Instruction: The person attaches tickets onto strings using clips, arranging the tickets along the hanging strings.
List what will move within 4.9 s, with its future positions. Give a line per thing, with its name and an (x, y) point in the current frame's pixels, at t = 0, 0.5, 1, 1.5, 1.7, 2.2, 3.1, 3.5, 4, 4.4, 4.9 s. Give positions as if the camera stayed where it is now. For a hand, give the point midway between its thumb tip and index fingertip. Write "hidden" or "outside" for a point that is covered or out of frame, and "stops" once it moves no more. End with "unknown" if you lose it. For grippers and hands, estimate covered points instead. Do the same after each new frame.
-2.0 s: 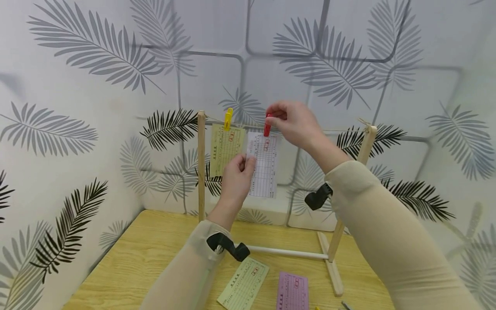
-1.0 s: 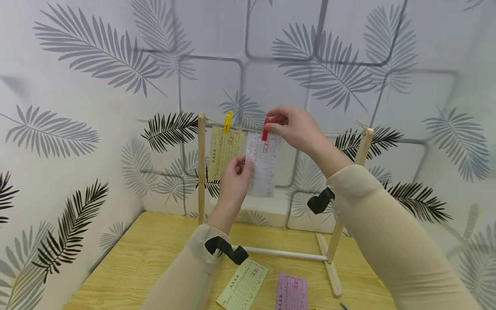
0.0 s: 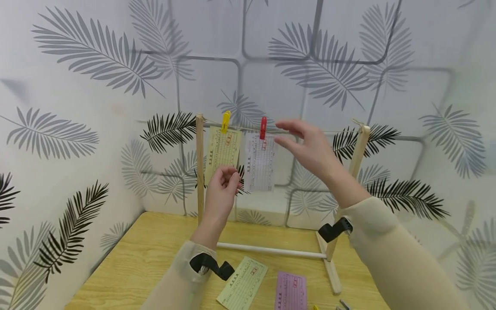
left hand: (240, 171) (239, 181) (239, 193) (240, 206) (242, 211) (245, 226) (245, 245) (245, 249) (244, 254) (245, 258) (247, 264)
right hand: (274, 135) (277, 157) (279, 182) (281, 203) (282, 214) (293, 239) (307, 268) (312, 277) (312, 281) stops

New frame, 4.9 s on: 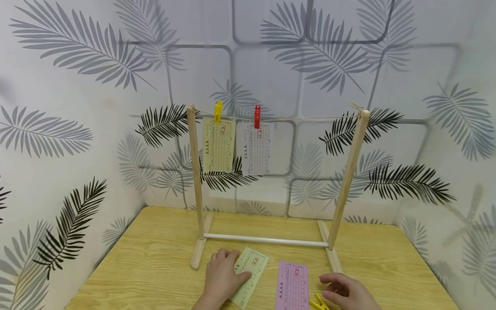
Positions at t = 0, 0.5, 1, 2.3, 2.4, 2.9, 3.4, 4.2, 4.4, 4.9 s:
pale yellow paper ticket: (247, 277) (246, 276) (245, 274) (250, 266) stops
right hand: (315, 275) (315, 274) (315, 275) (315, 283) (314, 284) (314, 289) (316, 288) (313, 281) (314, 283) (316, 284)

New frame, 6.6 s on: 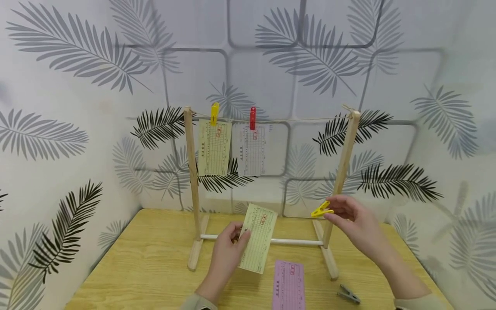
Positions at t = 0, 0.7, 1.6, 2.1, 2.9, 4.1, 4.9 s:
pale yellow paper ticket: (257, 239) (269, 213) (278, 187) (283, 178) (286, 169) (288, 163) (289, 162)
yellow plastic clip: (322, 209) (316, 156) (306, 112) (302, 108) (295, 111) (293, 119) (292, 123)
left hand: (251, 223) (262, 201) (269, 178) (273, 170) (273, 163) (277, 157) (278, 156)
right hand: (320, 204) (314, 155) (304, 111) (300, 106) (293, 108) (291, 115) (289, 119)

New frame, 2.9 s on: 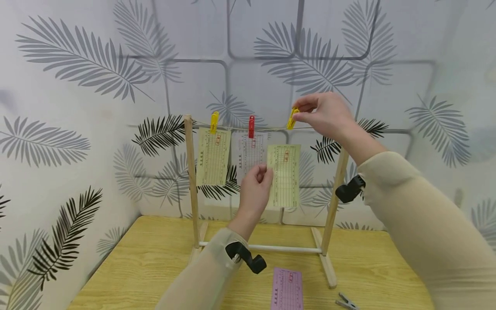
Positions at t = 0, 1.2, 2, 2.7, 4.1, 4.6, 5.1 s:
pale yellow paper ticket: (284, 176) (286, 169) (287, 168) (287, 169) (288, 162) stops
yellow plastic clip: (293, 119) (291, 127) (290, 130) (290, 132) stops
right hand: (291, 116) (289, 123) (287, 127) (287, 129) (294, 126) (291, 126) (285, 130)

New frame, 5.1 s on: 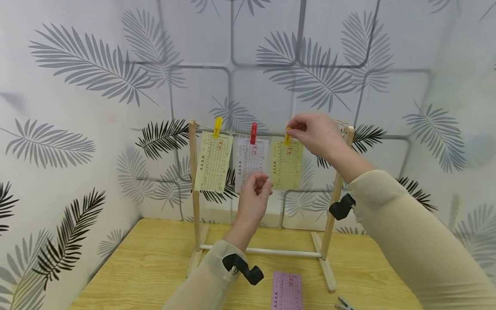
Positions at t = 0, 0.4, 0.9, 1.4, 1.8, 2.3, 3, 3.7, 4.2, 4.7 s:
left hand: (270, 179) (270, 180) (268, 194) (267, 215) (268, 229) (269, 241) (274, 259) (275, 269) (278, 273) (276, 276)
right hand: (286, 134) (288, 134) (297, 140) (308, 167) (316, 194) (326, 224) (340, 256) (345, 269) (344, 276) (344, 281)

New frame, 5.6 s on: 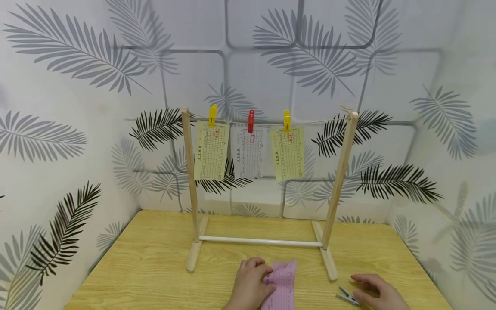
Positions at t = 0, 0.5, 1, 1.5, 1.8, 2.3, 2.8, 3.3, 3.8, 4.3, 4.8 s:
pink paper ticket: (280, 287) (281, 284) (278, 281) (279, 280) (279, 280) (279, 280) (278, 280) (278, 280) (278, 280) (277, 277) (281, 269)
gray plastic clip: (348, 297) (348, 297) (344, 299) (342, 301) (342, 305) (341, 307) (339, 303) (339, 302) (342, 295) (344, 285) (350, 270)
left hand: (274, 270) (275, 264) (268, 258) (271, 263) (272, 262) (272, 262) (272, 262) (272, 261) (272, 261) (271, 257) (275, 250)
right hand: (344, 271) (346, 274) (343, 279) (339, 283) (342, 286) (344, 291) (343, 286) (342, 289) (343, 282) (344, 272) (350, 258)

